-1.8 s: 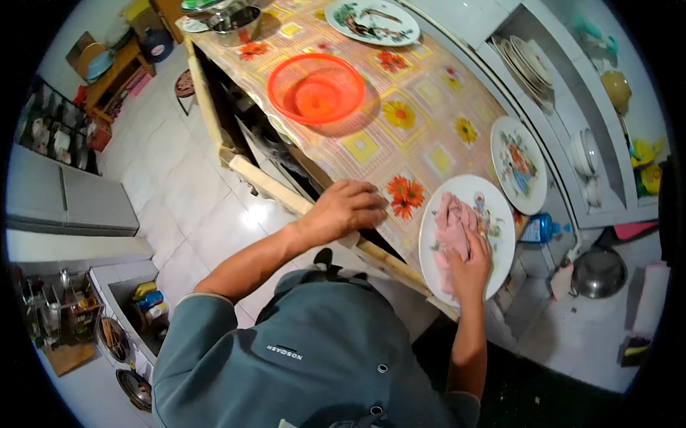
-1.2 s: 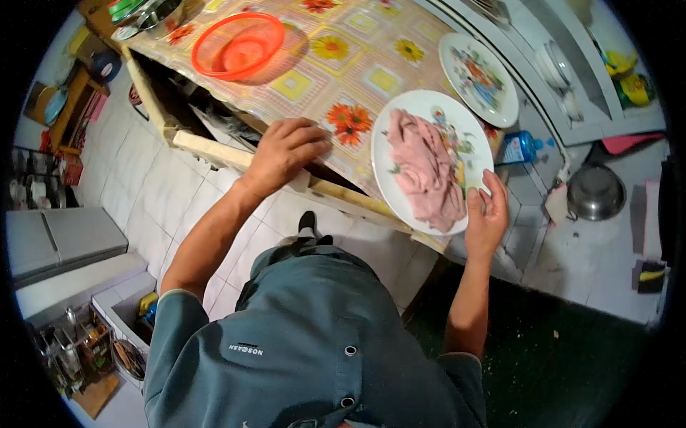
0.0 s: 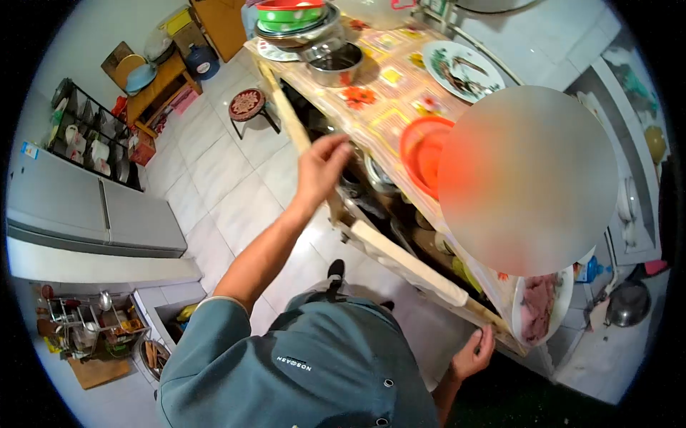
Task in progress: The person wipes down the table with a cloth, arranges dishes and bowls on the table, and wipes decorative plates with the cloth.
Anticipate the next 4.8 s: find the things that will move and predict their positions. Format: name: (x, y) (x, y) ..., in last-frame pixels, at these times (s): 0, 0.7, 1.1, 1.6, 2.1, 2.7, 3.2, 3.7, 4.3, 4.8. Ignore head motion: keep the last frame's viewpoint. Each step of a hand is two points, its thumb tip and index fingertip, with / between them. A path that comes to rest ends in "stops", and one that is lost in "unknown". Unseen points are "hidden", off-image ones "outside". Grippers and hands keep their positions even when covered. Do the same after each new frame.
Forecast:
floral checked tablecloth: (413, 102) (392, 110) (381, 85) (381, 88) (393, 90) (407, 100) (420, 109) (431, 118) (441, 130) (442, 134)
left hand: (347, 147)/(347, 140) (251, 51)/(256, 59) (250, 45)/(251, 52) (250, 46)/(249, 51) (249, 44)/(249, 50) (249, 43)/(250, 48) (251, 45)/(251, 47) (252, 46)/(254, 48) stops
right hand: (479, 334)/(486, 327) (352, 130)/(341, 136) (353, 131)/(345, 135) (353, 131)/(345, 133) (351, 128)/(344, 133) (353, 131)/(347, 135) (350, 127)/(346, 133) (348, 129)/(343, 131) (348, 132)/(343, 133) (351, 125)/(343, 131)

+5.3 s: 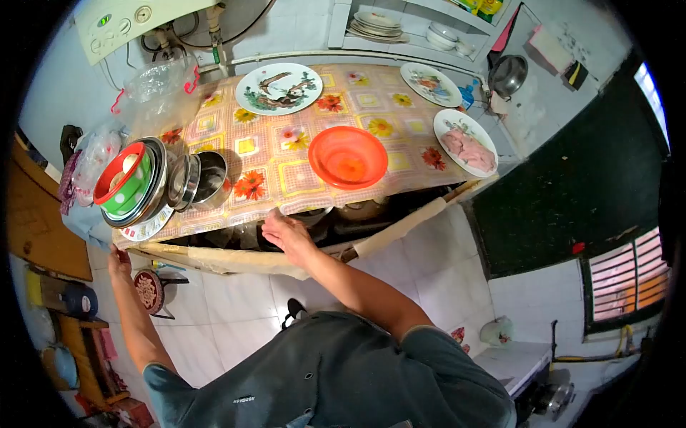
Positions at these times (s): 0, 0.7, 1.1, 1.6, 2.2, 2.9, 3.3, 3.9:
pink cloth: (468, 150) (468, 150) (468, 150) (463, 149) (464, 135) (453, 120) stops
floral checked tablecloth: (295, 141) (328, 134) stops
left hand: (110, 245)/(114, 245) (250, 266)/(240, 255) (453, 169)/(438, 158) (454, 157)/(436, 141) stops
right hand: (271, 212)/(267, 222) (455, 243)/(444, 240) (501, 189)/(503, 173) (484, 157)/(481, 148) (486, 138)/(485, 132) (462, 127)/(458, 122) stops

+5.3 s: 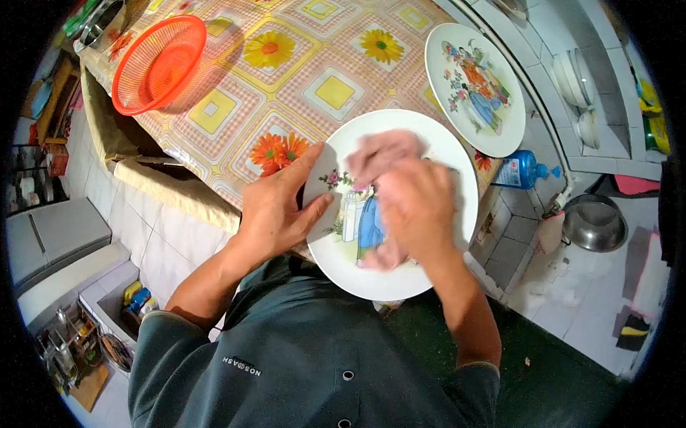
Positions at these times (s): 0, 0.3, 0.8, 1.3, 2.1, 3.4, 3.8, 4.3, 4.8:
pink cloth: (383, 166) (388, 147) (398, 196) (402, 216) (408, 228) (436, 246) (446, 226) (375, 194) (428, 146)
left hand: (325, 198)/(316, 146) (316, 198)/(311, 150) (306, 188)/(316, 148) (304, 186)/(314, 148) (307, 185)/(316, 150) (303, 183)/(314, 148) (308, 188)/(316, 148) (320, 195)/(319, 150) (318, 194)/(316, 148)
right hand: (394, 192)/(389, 184) (384, 162)/(393, 131) (347, 208)/(331, 192) (363, 237)/(352, 227) (355, 263)/(340, 260) (424, 272)/(433, 251) (440, 237)/(448, 224) (363, 215)/(373, 197) (420, 150)/(429, 137)

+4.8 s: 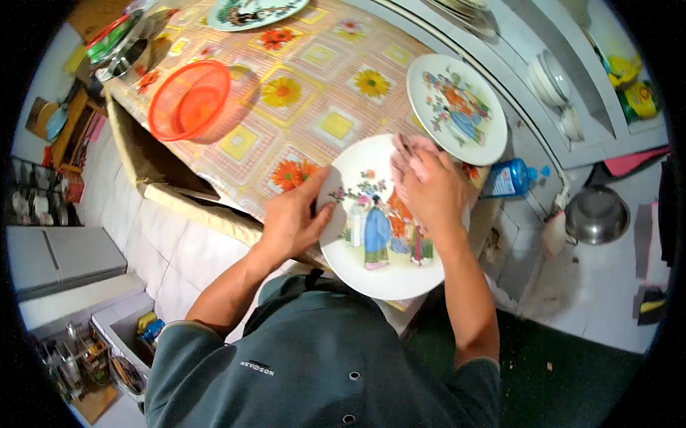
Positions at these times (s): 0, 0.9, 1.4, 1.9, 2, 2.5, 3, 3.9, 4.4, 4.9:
pink cloth: (413, 158) (375, 185) (368, 219) (435, 222) (434, 225) (396, 223) (366, 238) (397, 247) (416, 249) (420, 261)
left hand: (328, 205)/(324, 168) (322, 211)/(320, 172) (326, 205)/(323, 170) (325, 206)/(323, 170) (326, 205)/(323, 168) (327, 204)/(324, 166) (327, 206)/(324, 169) (326, 206)/(325, 174) (392, 251)/(386, 230) (405, 256)/(407, 223)
right hand: (406, 162)/(413, 152) (367, 202)/(372, 183) (372, 224)/(377, 216) (445, 218)/(449, 193) (439, 237)/(450, 204) (403, 245)/(401, 226) (373, 268)/(365, 254) (410, 254)/(405, 238) (424, 224)/(415, 208) (421, 245)/(414, 223)

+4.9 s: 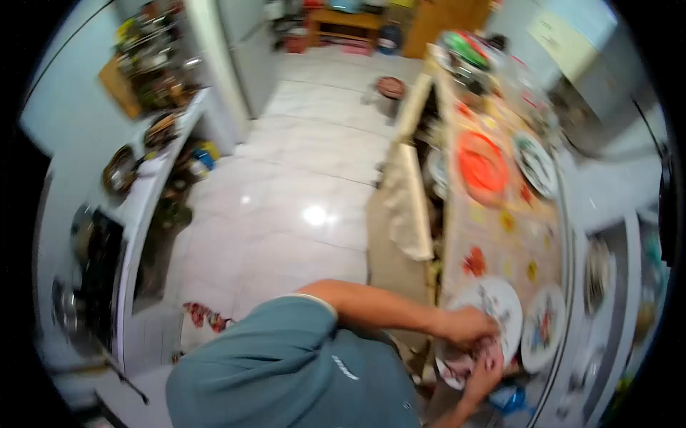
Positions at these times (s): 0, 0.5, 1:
pink cloth: (474, 360) (486, 349) (494, 341)
right hand: (481, 353)/(491, 341) (480, 362)/(495, 353) (475, 376)/(485, 367)

